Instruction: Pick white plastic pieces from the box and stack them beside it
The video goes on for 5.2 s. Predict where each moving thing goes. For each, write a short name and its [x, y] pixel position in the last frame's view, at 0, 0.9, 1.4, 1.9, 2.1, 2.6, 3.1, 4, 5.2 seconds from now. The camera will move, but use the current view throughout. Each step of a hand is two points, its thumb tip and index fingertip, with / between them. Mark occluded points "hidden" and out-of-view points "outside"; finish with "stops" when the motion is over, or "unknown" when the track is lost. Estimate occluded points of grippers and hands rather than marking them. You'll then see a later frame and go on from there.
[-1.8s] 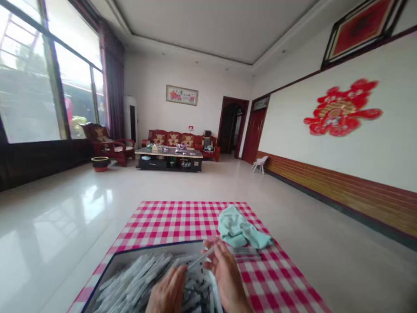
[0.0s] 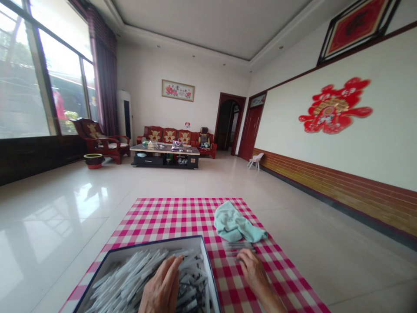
translucent white pen barrel: hidden outside outside outside [200, 309] [186, 269] [181, 282] [153, 263] [124, 248]
left hand: [176, 275]/[183, 258] [168, 275]/[174, 266] [162, 308]/[172, 295] [163, 307]/[172, 297] [166, 299]/[175, 291] [179, 277]/[185, 265] [182, 275]/[191, 265] [160, 260]/[162, 251] [127, 256]/[131, 242]
right hand: [245, 260]/[236, 259] [232, 260]/[225, 258] outside [210, 308]/outside [209, 300]/[195, 309] [189, 252]/[189, 240] [183, 254]/[181, 257] [186, 282]/[180, 283] [144, 298]/[142, 304]

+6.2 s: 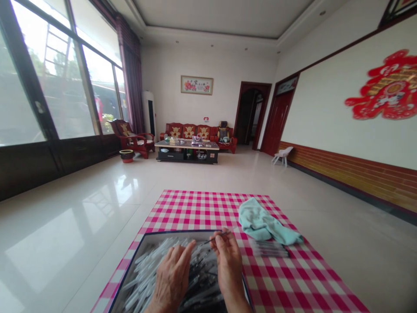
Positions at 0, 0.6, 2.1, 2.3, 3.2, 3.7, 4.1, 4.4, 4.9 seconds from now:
translucent white pen barrel: [190, 248] [190, 250] [186, 247] [187, 248] [187, 248] [188, 247] [194, 253] [196, 252] [196, 256]
thin pen ink refill: [212, 239] [204, 244] hidden hidden hidden hidden hidden hidden hidden
left hand: [188, 257]/[195, 241] [190, 258]/[194, 243] [184, 253]/[187, 242] [184, 253]/[187, 242] [185, 255]/[188, 242] [185, 255]/[189, 243] [190, 263]/[196, 250] [194, 267]/[200, 255] [194, 266]/[199, 254]
right hand: [218, 235]/[222, 229] [211, 239]/[212, 238] [226, 257]/[220, 260] [230, 258]/[223, 260] outside outside [205, 266]/[204, 263] [204, 263]/[205, 260] [201, 263]/[202, 262]

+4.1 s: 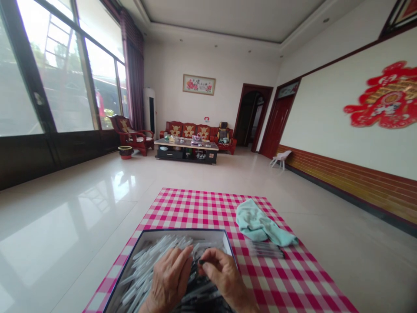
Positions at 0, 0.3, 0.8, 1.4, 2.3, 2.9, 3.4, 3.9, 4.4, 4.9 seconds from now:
translucent white pen barrel: [193, 250] [194, 250] [195, 254] [195, 254] [196, 257] stops
left hand: [188, 260]/[194, 248] [192, 265]/[199, 253] [192, 263]/[198, 252] [192, 263]/[198, 251] [193, 265]/[199, 256] [194, 265]/[199, 261] stops
right hand: [203, 263]/[202, 260] [203, 261]/[203, 258] [199, 261]/[200, 260] [204, 256]/[202, 251] [201, 257]/[197, 257] [206, 253]/[201, 263] [203, 254]/[202, 269] [205, 257]/[201, 265] [203, 256]/[201, 269] [203, 255]/[203, 273]

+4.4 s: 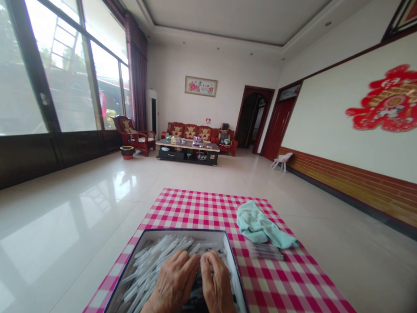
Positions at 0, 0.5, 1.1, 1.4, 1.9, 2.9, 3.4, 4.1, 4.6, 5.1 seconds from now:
translucent white pen barrel: [198, 257] [198, 257] [185, 239] [184, 236] [177, 234] [181, 238] [182, 236] [187, 241] stops
left hand: [196, 265]/[200, 261] [196, 264]/[202, 259] [187, 246]/[191, 242] [188, 240]/[190, 234] [180, 237]/[183, 234] [180, 245]/[181, 241] [179, 244]/[181, 236] [184, 250]/[186, 242] stops
right hand: [204, 255]/[202, 269] [204, 255]/[203, 272] [198, 252]/[191, 270] [180, 258]/[175, 283] [205, 263]/[199, 265] [200, 280]/[194, 279] [197, 265]/[192, 265] [209, 271]/[204, 263] [236, 295]/[230, 303] [199, 306]/[192, 310]

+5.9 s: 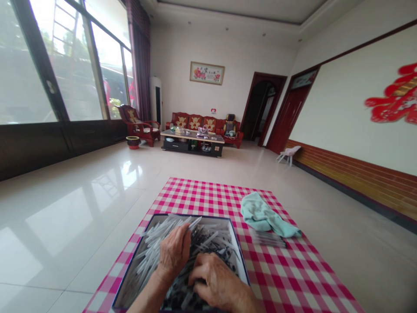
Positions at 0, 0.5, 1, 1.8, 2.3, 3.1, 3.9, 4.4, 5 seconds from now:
translucent white pen barrel: [192, 227] [194, 226] [200, 231] [204, 235] [205, 236] [206, 241] [207, 244] [209, 240] [212, 241]
left hand: [188, 233]/[191, 226] [190, 233]/[192, 225] [195, 238]/[198, 230] [199, 242]/[202, 234] [199, 241]/[203, 235] [202, 244]/[204, 243] [202, 246]/[203, 250] [202, 243]/[204, 248] [203, 247]/[207, 253]
right hand: [195, 286]/[186, 289] [193, 295]/[183, 295] [215, 230]/[214, 227] [218, 231]/[217, 227] [215, 231]/[214, 226] [215, 235]/[213, 238] [215, 237]/[215, 242] [215, 235]/[213, 238] [216, 237]/[213, 243]

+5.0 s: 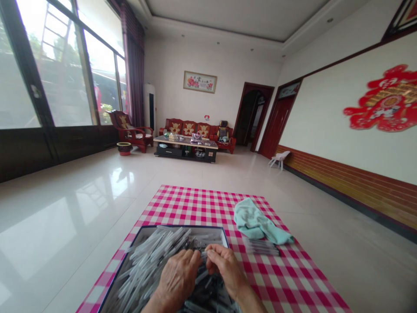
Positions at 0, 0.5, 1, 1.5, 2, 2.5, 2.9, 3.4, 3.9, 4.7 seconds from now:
translucent white pen barrel: [202, 254] [203, 255] [202, 237] [212, 260] [225, 249] [266, 256] [266, 255] [267, 261] stops
translucent white pen barrel: hidden hidden hidden hidden hidden hidden hidden [177, 236] [172, 240] [198, 249]
left hand: [194, 260]/[197, 267] [197, 259]/[199, 265] [195, 253]/[198, 240] [194, 257]/[200, 246] [199, 262]/[203, 247] [190, 255]/[197, 243] [186, 254]/[194, 243] [175, 246]/[181, 237] [169, 244]/[173, 235] [189, 257]/[195, 249]
right hand: [207, 249]/[204, 255] [211, 260]/[202, 256] [209, 249]/[203, 243] [207, 254]/[201, 258] [229, 251]/[220, 248] [266, 259]/[255, 253] [261, 256]/[254, 251] [209, 255]/[201, 256] [205, 262]/[196, 262] [207, 251]/[200, 242]

